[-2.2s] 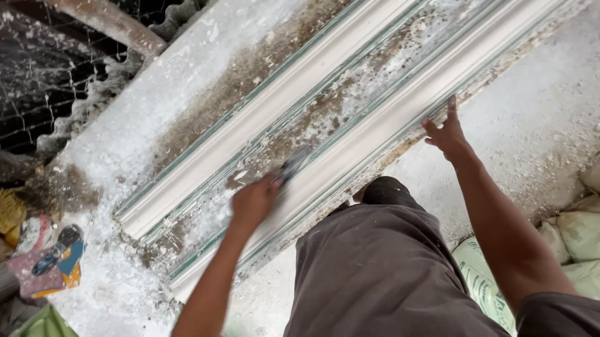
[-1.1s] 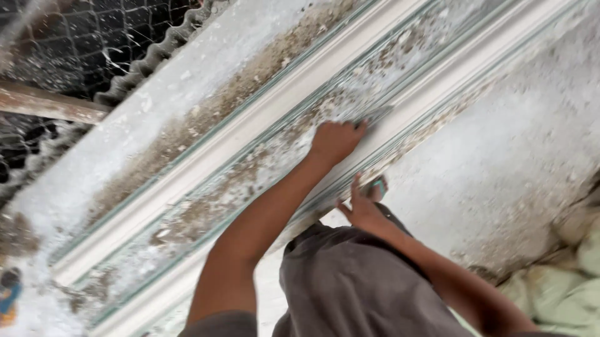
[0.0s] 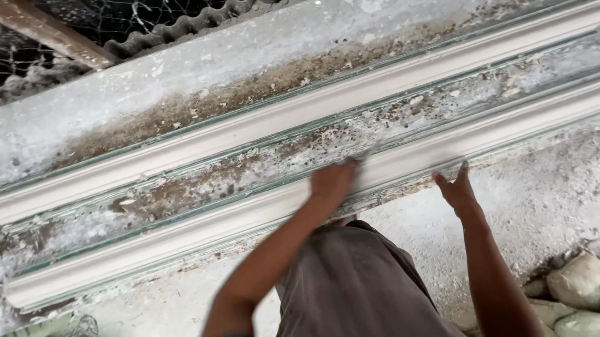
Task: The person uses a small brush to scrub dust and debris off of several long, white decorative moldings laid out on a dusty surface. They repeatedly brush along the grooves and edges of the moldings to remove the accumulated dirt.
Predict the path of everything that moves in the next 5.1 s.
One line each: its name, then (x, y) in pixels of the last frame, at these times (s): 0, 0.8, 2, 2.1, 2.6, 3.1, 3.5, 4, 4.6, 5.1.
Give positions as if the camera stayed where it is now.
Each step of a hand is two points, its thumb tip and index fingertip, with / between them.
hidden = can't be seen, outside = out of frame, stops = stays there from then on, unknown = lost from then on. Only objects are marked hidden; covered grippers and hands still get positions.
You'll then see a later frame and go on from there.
small metal scraper with dark purple handle: (353, 162) (399, 146) (434, 123) (403, 130) (450, 121) (299, 158) (464, 118) (407, 141) (569, 84) (396, 142)
left hand: (349, 170)/(343, 168) (387, 152)/(379, 149) (412, 130)/(425, 121) (384, 141)/(394, 129) (440, 130)/(434, 126) (294, 166)/(291, 157) (454, 128)/(445, 125) (381, 150)/(404, 140) (545, 92)/(555, 81) (398, 148)/(390, 139)
right hand: (431, 173)/(469, 158) (411, 176)/(453, 167) (453, 175)/(450, 165) (482, 157)/(479, 159) (485, 148)/(528, 136) (489, 152)/(532, 141) (486, 160)/(526, 151) (491, 155)/(532, 145) (486, 155)/(523, 138) (573, 118)/(599, 103)

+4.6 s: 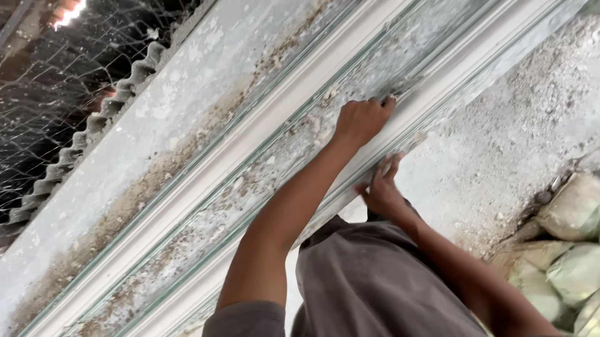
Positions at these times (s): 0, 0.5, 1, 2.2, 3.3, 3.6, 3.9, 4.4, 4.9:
small metal scraper with dark purple handle: (394, 96) (241, 225) (386, 112) (360, 150) (323, 178) (417, 111) (474, 51) (359, 154) (440, 79)
left hand: (374, 112)/(381, 97) (239, 233)/(236, 222) (380, 126)/(376, 123) (349, 164)/(346, 150) (296, 199)/(313, 181) (395, 130)/(404, 117) (456, 70)/(456, 65) (362, 161)/(353, 158) (439, 93)/(435, 84)
right hand: (358, 183)/(383, 158) (438, 109)/(465, 78) (429, 126)/(470, 87) (427, 138)/(468, 102) (426, 140)/(472, 105) (423, 143)/(469, 109) (438, 142)/(448, 116) (526, 48)/(530, 44) (514, 43)/(513, 52)

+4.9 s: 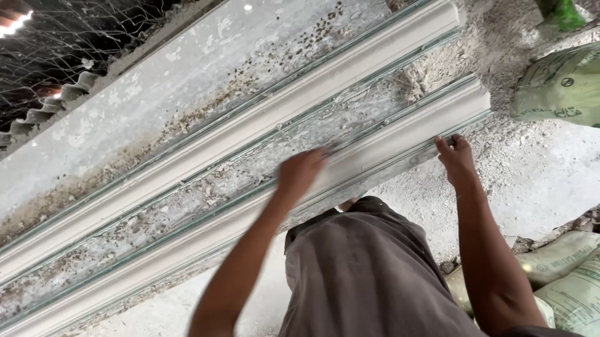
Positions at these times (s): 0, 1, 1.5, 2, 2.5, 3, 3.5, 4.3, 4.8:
small metal scraper with dark purple handle: (330, 150) (367, 147) (478, 111) (366, 149) (499, 103) (367, 148) (484, 98) (488, 99) (281, 256)
left hand: (323, 163)/(325, 152) (341, 157)/(359, 144) (456, 122)/(452, 122) (360, 158)/(356, 147) (482, 112)/(469, 114) (358, 160)/(354, 149) (472, 109)/(457, 107) (468, 114)/(466, 109) (288, 278)/(277, 257)
right hand: (438, 136)/(441, 143) (447, 151)/(452, 155) (450, 156)/(459, 159) (451, 159)/(461, 162) (452, 162)/(462, 163) (453, 162)/(464, 165) (447, 163)/(458, 161) (448, 166)/(463, 165) (389, 255)/(393, 257)

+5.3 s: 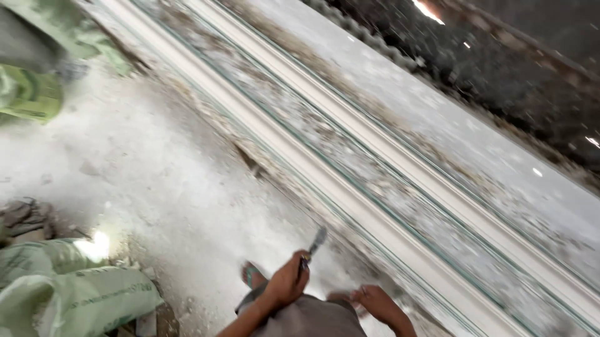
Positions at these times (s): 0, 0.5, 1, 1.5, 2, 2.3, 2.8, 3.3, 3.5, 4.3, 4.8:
small metal scraper with dark purple handle: (311, 251) (110, 201) (63, 124) (40, 16) outside outside outside outside outside outside outside
left hand: (305, 267)/(303, 248) (114, 212)/(110, 211) (61, 125)/(74, 133) (35, 15)/(51, 27) outside outside outside outside outside outside outside
right hand: (352, 289)/(358, 300) (191, 210)/(202, 220) (112, 114)/(117, 122) (42, 23)/(51, 14) outside outside outside outside outside (89, 11)/(108, 13) outside/(129, 15)

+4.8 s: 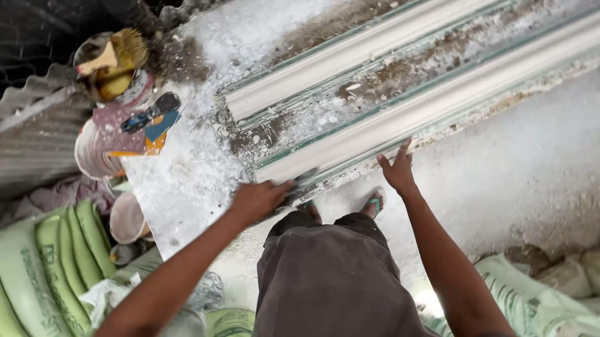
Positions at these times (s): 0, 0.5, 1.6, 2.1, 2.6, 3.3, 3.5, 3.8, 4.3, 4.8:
small metal scraper with dark purple handle: (294, 183) (293, 184) (340, 165) (390, 133) (460, 86) (428, 136) (536, 87) (511, 79) (495, 102) (548, 77)
left hand: (284, 198)/(293, 183) (280, 195)/(292, 182) (320, 179)/(326, 168) (376, 141)/(372, 142) (452, 93)/(451, 88) (410, 149)/(410, 143) (514, 97)/(508, 102) (500, 89)/(489, 91) (494, 105)/(474, 108) (540, 80)/(530, 79)
right hand: (378, 157)/(412, 140) (376, 155)/(408, 138) (367, 147)/(396, 146) (368, 152)/(394, 143) (362, 163)/(388, 156) (488, 162)/(483, 155) (496, 165)/(491, 157) (512, 169)/(505, 163) (518, 132)/(515, 124) (548, 123)/(544, 119)

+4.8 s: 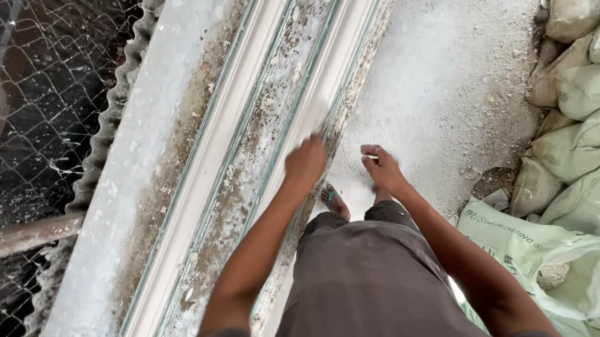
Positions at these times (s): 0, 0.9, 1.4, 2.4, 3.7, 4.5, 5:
small metal scraper with dark purple handle: (322, 134) (392, 9) (335, 132) (400, 31) (426, 1) outside outside
left hand: (316, 146)/(313, 143) (383, 32)/(381, 39) (338, 140)/(327, 139) (388, 60)/(398, 34) (415, 22)/(419, 3) outside outside
right hand: (364, 157)/(362, 148) (399, 78)/(399, 55) (402, 38)/(408, 9) (460, 5)/outside outside outside outside

